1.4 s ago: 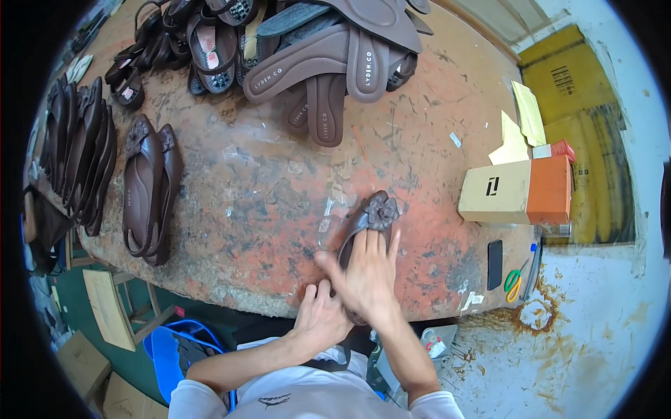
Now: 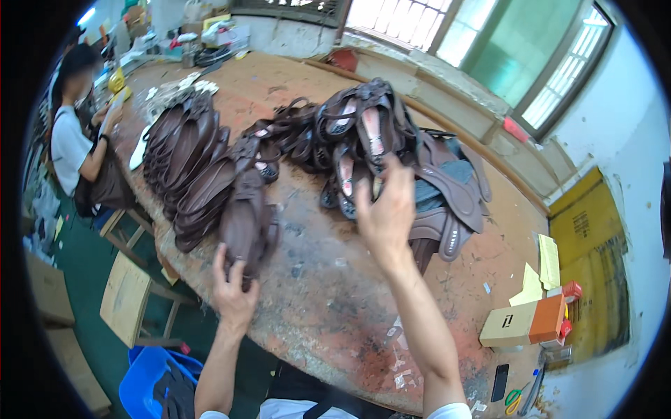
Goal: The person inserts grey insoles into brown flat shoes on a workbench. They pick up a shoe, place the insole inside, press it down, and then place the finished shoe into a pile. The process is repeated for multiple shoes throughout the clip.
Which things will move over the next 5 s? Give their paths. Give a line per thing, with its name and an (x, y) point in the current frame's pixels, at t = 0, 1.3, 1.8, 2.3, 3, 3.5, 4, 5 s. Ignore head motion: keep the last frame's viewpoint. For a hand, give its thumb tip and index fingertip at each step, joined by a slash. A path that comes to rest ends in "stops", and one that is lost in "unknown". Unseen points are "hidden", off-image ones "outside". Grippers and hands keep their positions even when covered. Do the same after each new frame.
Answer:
brown flat shoe with flower: (245, 225) (231, 214) stops
brown flat shoe with flower: hidden (430, 320) (391, 373) (389, 376) (392, 377) (416, 359) (416, 355) (395, 348)
brown insole with grey underside: hidden (456, 404) (394, 382) (391, 386) (383, 389) (400, 378) (405, 364) (366, 353)
left hand: (250, 281)/(243, 262) (396, 345)/(406, 334) (339, 365)/(337, 352) (351, 370)/(346, 351) (350, 373)/(358, 363) (385, 406)/(386, 395) (388, 407)/(383, 395) (381, 401)/(386, 386)
right hand: (363, 187)/(389, 162) (461, 401)/(471, 387) (391, 389)/(393, 381) (375, 386)/(378, 377) (395, 382)/(420, 366) (375, 388)/(411, 366) (382, 365)/(418, 350) (384, 338)/(409, 335)

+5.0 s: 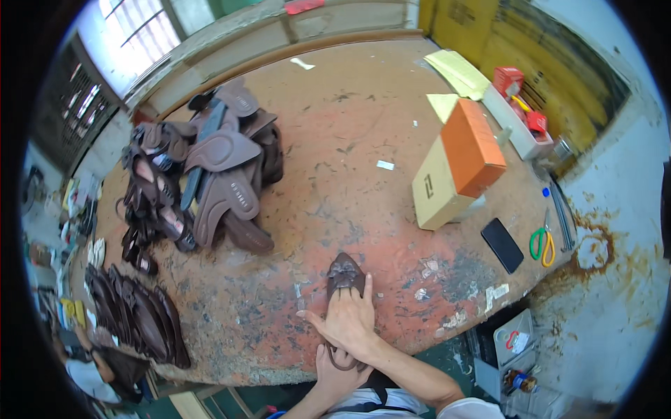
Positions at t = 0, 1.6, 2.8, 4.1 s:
brown flat shoe with flower: (345, 304) (139, 317) stops
brown insole with grey underside: (345, 316) (141, 324) stops
brown insole with grey underside: hidden hidden (392, 249) (387, 228)
brown insole with grey underside: hidden hidden (163, 91) (352, 269)
left hand: (371, 363)/(362, 347) (222, 354)/(210, 343) (157, 122)/(152, 108) (289, 305)/(269, 281)
right hand: (302, 316)/(341, 286) (199, 116)/(201, 102) (398, 261)/(412, 235) (386, 279)/(390, 236)

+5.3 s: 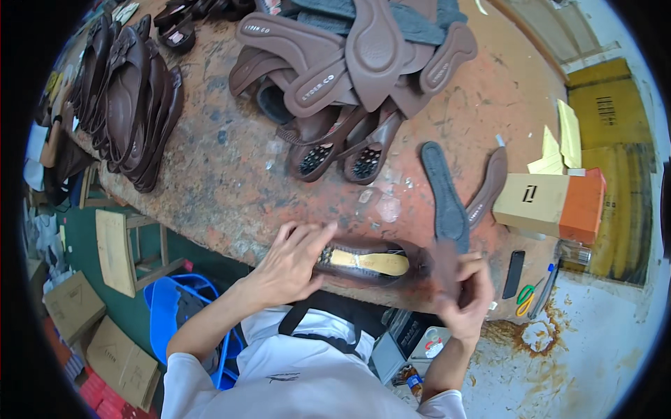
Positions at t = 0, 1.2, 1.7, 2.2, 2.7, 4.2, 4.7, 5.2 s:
brown flat shoe with flower: (369, 263) (354, 259) (394, 233) (399, 229) (404, 225) (118, 87) stops
brown flat shoe with flower: (323, 141) (323, 141) (323, 141) (323, 141) (323, 141) (334, 202) (364, 262) (350, 261)
brown insole with grey underside: (446, 272) (360, 266) (386, 255) (391, 247) (400, 237) (115, 96) stops
brown insole with grey underside: (446, 199) (446, 199) (446, 199) (446, 199) (446, 199) (484, 291) (384, 264) (363, 261)
left hand: (323, 278)/(330, 225) (309, 258)/(300, 225) (364, 306)/(370, 289) (371, 306)/(376, 284) (392, 304)/(385, 282) (319, 271)/(310, 239) (294, 256)/(287, 230) (308, 260)/(298, 234)
right hand: (434, 295)/(454, 271) (378, 274)/(408, 253) (369, 286)/(382, 261) (346, 266)/(394, 229) (359, 222)/(401, 205) (485, 282)/(484, 255) (374, 288)/(375, 274) (343, 281)/(343, 266)

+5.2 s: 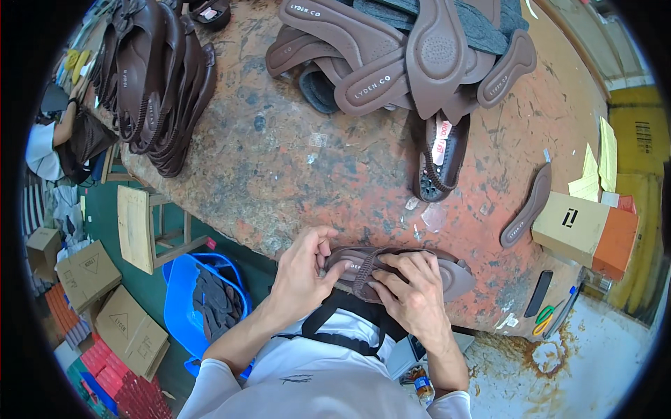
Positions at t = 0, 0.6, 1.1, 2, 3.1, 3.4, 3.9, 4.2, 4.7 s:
brown flat shoe with flower: (390, 273) (411, 279) (444, 243) (451, 246) (145, 64) stops
brown flat shoe with flower: (439, 153) (439, 153) (439, 153) (439, 153) (439, 153) (439, 153) (430, 181) (420, 269) (405, 264)
brown insole with grey underside: (404, 274) (410, 281) (432, 255) (442, 258) (140, 75) stops
brown insole with grey underside: (528, 205) (528, 205) (528, 205) (528, 205) (532, 204) (513, 201) (512, 220) (511, 274) (420, 262)
left hand: (342, 263)/(334, 235) (359, 293)/(357, 285) (399, 305)/(411, 278) (417, 301)/(418, 277) (152, 104)/(156, 91) (223, 179)/(201, 149) (412, 206)/(403, 163) (364, 282)/(387, 236) (334, 241)/(333, 231)
right hand: (377, 288)/(378, 274) (409, 269)/(438, 251) (374, 278)/(443, 242) (408, 242)/(451, 222) (522, 233)/(529, 223) (488, 224)/(513, 214) (511, 244)/(522, 229) (490, 306)/(522, 287) (406, 281)/(405, 267)

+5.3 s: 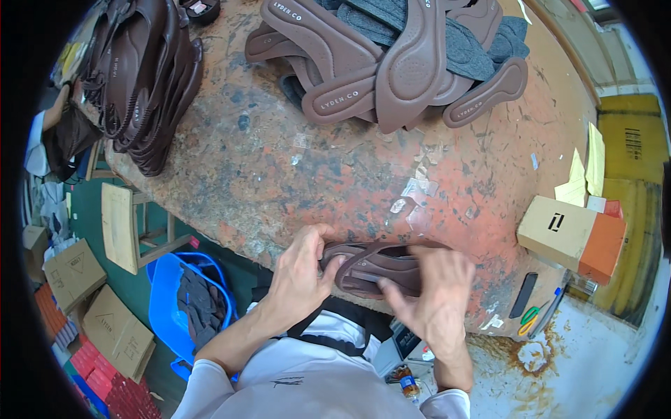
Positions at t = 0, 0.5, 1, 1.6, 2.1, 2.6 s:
brown flat shoe with flower: (386, 270) (401, 272) (434, 234) (429, 233) outside (106, 70)
brown insole with grey underside: (390, 272) (400, 275) (428, 251) (423, 247) (151, 9) (115, 79)
left hand: (339, 260)/(329, 231) (347, 287)/(356, 274) (389, 303)/(391, 284) (406, 304)/(400, 282) (178, 117)/(164, 104) (149, 130)/(136, 113)
right hand: (387, 286)/(410, 260) (412, 263)/(438, 245) (372, 269)/(432, 235) (403, 217)/(441, 214) (448, 251)/(460, 230) (438, 218)/(452, 206)

